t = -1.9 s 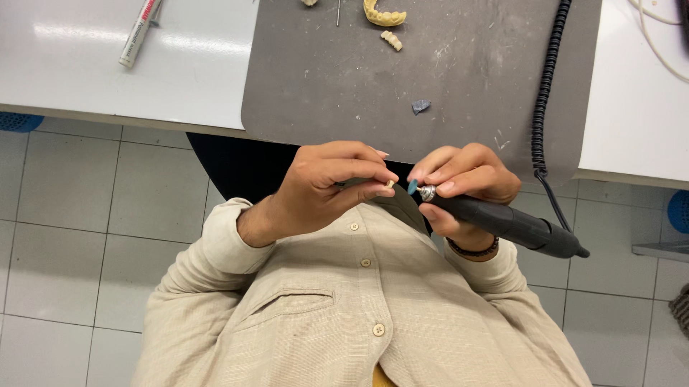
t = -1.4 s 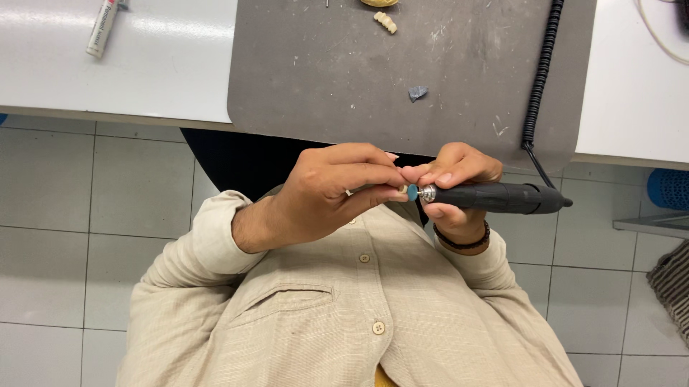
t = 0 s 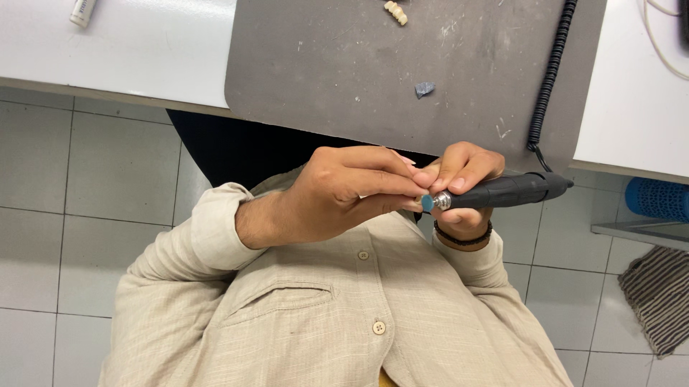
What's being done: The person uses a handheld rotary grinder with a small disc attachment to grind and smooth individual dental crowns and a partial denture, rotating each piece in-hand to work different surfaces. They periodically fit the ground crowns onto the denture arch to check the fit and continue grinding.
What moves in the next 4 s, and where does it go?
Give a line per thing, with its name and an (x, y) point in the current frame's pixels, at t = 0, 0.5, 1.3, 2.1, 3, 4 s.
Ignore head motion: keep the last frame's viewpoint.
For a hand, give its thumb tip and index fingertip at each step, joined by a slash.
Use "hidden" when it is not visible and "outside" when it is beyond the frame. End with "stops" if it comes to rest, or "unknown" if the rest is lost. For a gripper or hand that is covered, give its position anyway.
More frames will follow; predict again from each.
black rotary grinder handpiece: (502, 191) (501, 193) (631, 10) outside outside outside
small single dental crown: (418, 200) (417, 201) (358, 73) hidden (388, 49) (393, 22)
left hand: (414, 208)/(423, 190) (413, 210)/(422, 190) (358, 76)/(360, 64) (388, 96)/(391, 82) (375, 57)/(384, 40) (390, 34)/(400, 11)
right hand: (441, 212)/(457, 188) (441, 214)/(457, 190) (544, 73)/(562, 57) (512, 43)/(516, 24) (527, 90)/(535, 32) (521, 57)/(542, 3)

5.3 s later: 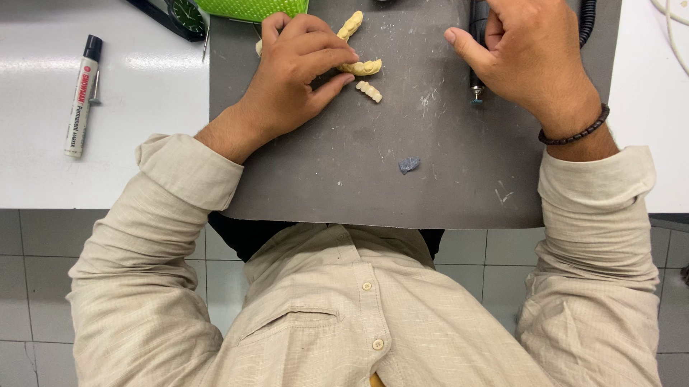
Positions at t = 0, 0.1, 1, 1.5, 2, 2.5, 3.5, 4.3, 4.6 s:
yellow dental arch model: (353, 54) (353, 54) (358, 53) (361, 60) (361, 56) (366, 59) (397, 89) (399, 78) (398, 77)
left hand: (346, 80)/(350, 67) (346, 77)/(351, 67) (358, 74)/(363, 63) (357, 92)/(355, 81) (349, 93)/(355, 76) (358, 92)/(358, 83) (391, 130)/(391, 94) (387, 111)/(400, 83) (385, 107)/(397, 88)
right hand: (454, 38)/(487, 35) (452, 40)/(478, 27) (385, 93)/(382, 70) (410, 68)/(410, 47) (407, 80)/(405, 61) (385, 88)/(378, 67) (406, 137)/(411, 93) (404, 123)/(411, 74) (398, 114)/(407, 68)

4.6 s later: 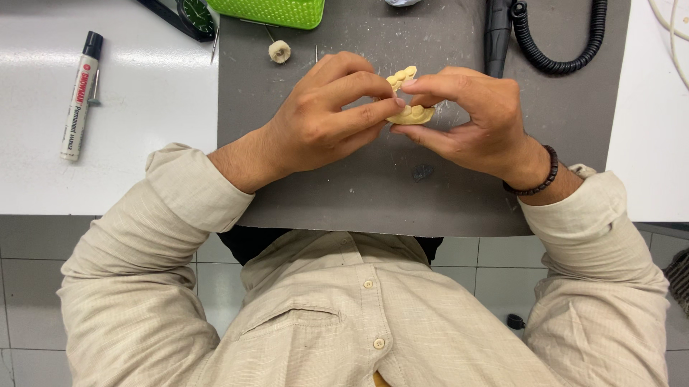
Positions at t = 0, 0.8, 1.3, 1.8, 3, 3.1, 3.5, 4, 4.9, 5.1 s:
yellow dental arch model: (408, 105) (392, 88) (394, 87) (393, 86) (389, 72) (388, 75) (385, 82) (387, 90) (384, 155) (384, 146)
left hand: (384, 121)/(399, 104) (380, 100)/(378, 74) (383, 96)/(384, 66) (385, 97)/(384, 72) (380, 76)/(386, 51) (383, 79)/(389, 55) (384, 89)/(392, 66) (390, 98)/(392, 73) (360, 158)/(374, 126) (359, 150)/(375, 120)
right hand: (396, 128)/(408, 85) (406, 92)/(416, 67) (400, 95)/(413, 74) (402, 91)/(411, 73) (406, 91)/(406, 43) (400, 89)/(399, 46) (402, 93)/(403, 59) (402, 109)/(404, 72) (392, 171)/(387, 136) (395, 166)/(388, 134)

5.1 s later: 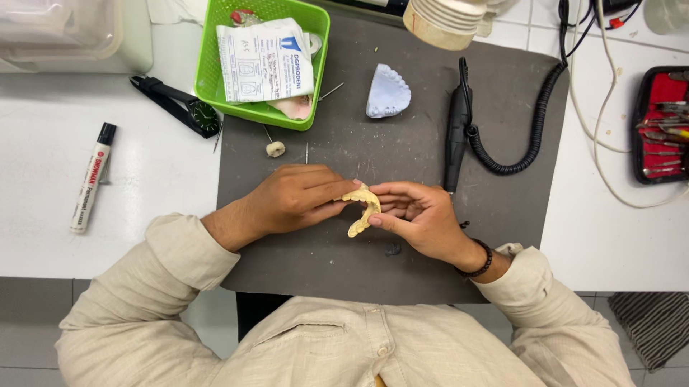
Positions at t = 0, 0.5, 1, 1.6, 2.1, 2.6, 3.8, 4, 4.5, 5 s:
yellow dental arch model: (366, 204) (368, 174) (377, 166) (390, 189) (385, 167) (365, 158) (367, 157) (384, 135) (395, 152) (401, 175)
ivory multi-tooth partial denture: (365, 189) (365, 189) (365, 189) (365, 189) (365, 189) (365, 189) (365, 189) (365, 189) (365, 189) (361, 204)
left hand: (343, 207)/(358, 186) (347, 175)/(353, 149) (359, 168)/(367, 151) (367, 195)/(378, 164) (362, 171)/(369, 141) (365, 162)/(364, 137) (365, 163)/(361, 130) (357, 147)/(353, 113) (358, 153)/(369, 136) (354, 166)/(364, 152)
right hand: (375, 220)/(370, 190) (379, 180)/(369, 150) (370, 172)/(379, 135) (373, 188)/(382, 164) (394, 159)/(393, 133) (383, 163)/(381, 135) (384, 159)/(384, 133) (395, 134)/(393, 112) (397, 140)/(391, 129) (409, 212)/(416, 202)

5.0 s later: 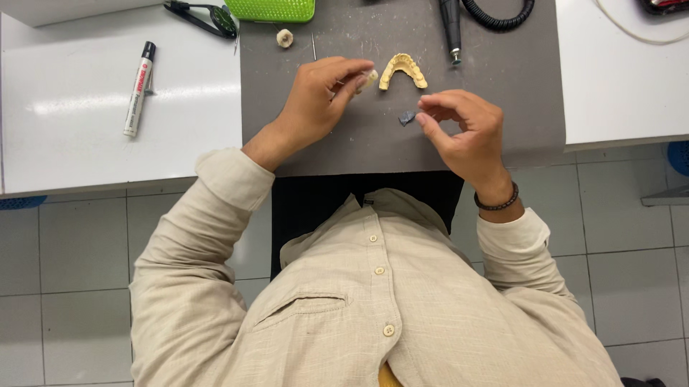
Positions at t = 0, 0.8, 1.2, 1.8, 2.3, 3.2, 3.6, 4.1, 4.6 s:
yellow dental arch model: (403, 67) (403, 67) (403, 67) (403, 67) (403, 67) (403, 67) (393, 76) (376, 88) (382, 112)
ivory multi-tooth partial denture: (367, 80) (265, 66) (266, 70) (268, 76) stops
left hand: (362, 83)/(368, 67) (270, 66)/(272, 54) (287, 76)/(281, 63) (358, 152)/(383, 89) (395, 246)/(430, 94) (428, 161)/(423, 90) (376, 38)/(344, 48) (383, 98)/(380, 66) (390, 124)/(386, 87)
right hand: (419, 112)/(422, 96) (412, 118)/(419, 105) (423, 117)/(420, 109) (399, 221)/(399, 133) (425, 314)/(360, 225) (420, 51)/(421, 42) (394, 75)/(401, 63) (389, 95)/(393, 65) (389, 122)/(394, 88)

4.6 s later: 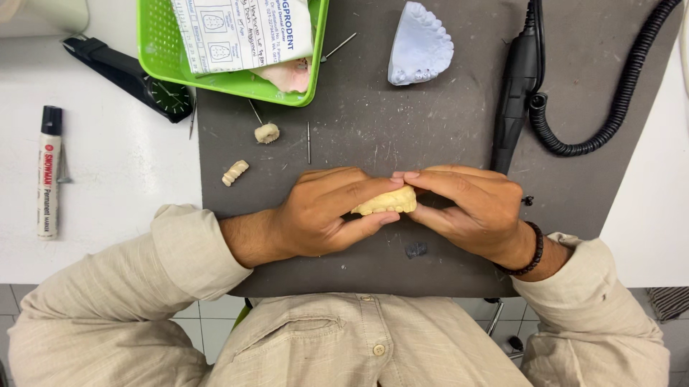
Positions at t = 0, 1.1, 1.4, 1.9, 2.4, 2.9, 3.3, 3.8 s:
yellow dental arch model: (388, 201) (398, 203) (398, 203) (395, 203) (397, 203) (399, 202) (393, 186) (391, 173)
left hand: (395, 218)/(399, 180) (403, 229)/(410, 183) (405, 227)/(410, 179) (403, 218)/(408, 173) (404, 219)/(410, 178) (403, 221)/(413, 180) (400, 195)/(396, 165) (392, 174)/(391, 152)
right hand: (394, 204)/(409, 171) (398, 203)/(416, 171) (398, 205)/(418, 170) (405, 201)/(416, 170) (400, 204)/(416, 172) (400, 202)/(417, 170) (431, 180)/(457, 146) (480, 123)/(522, 133)

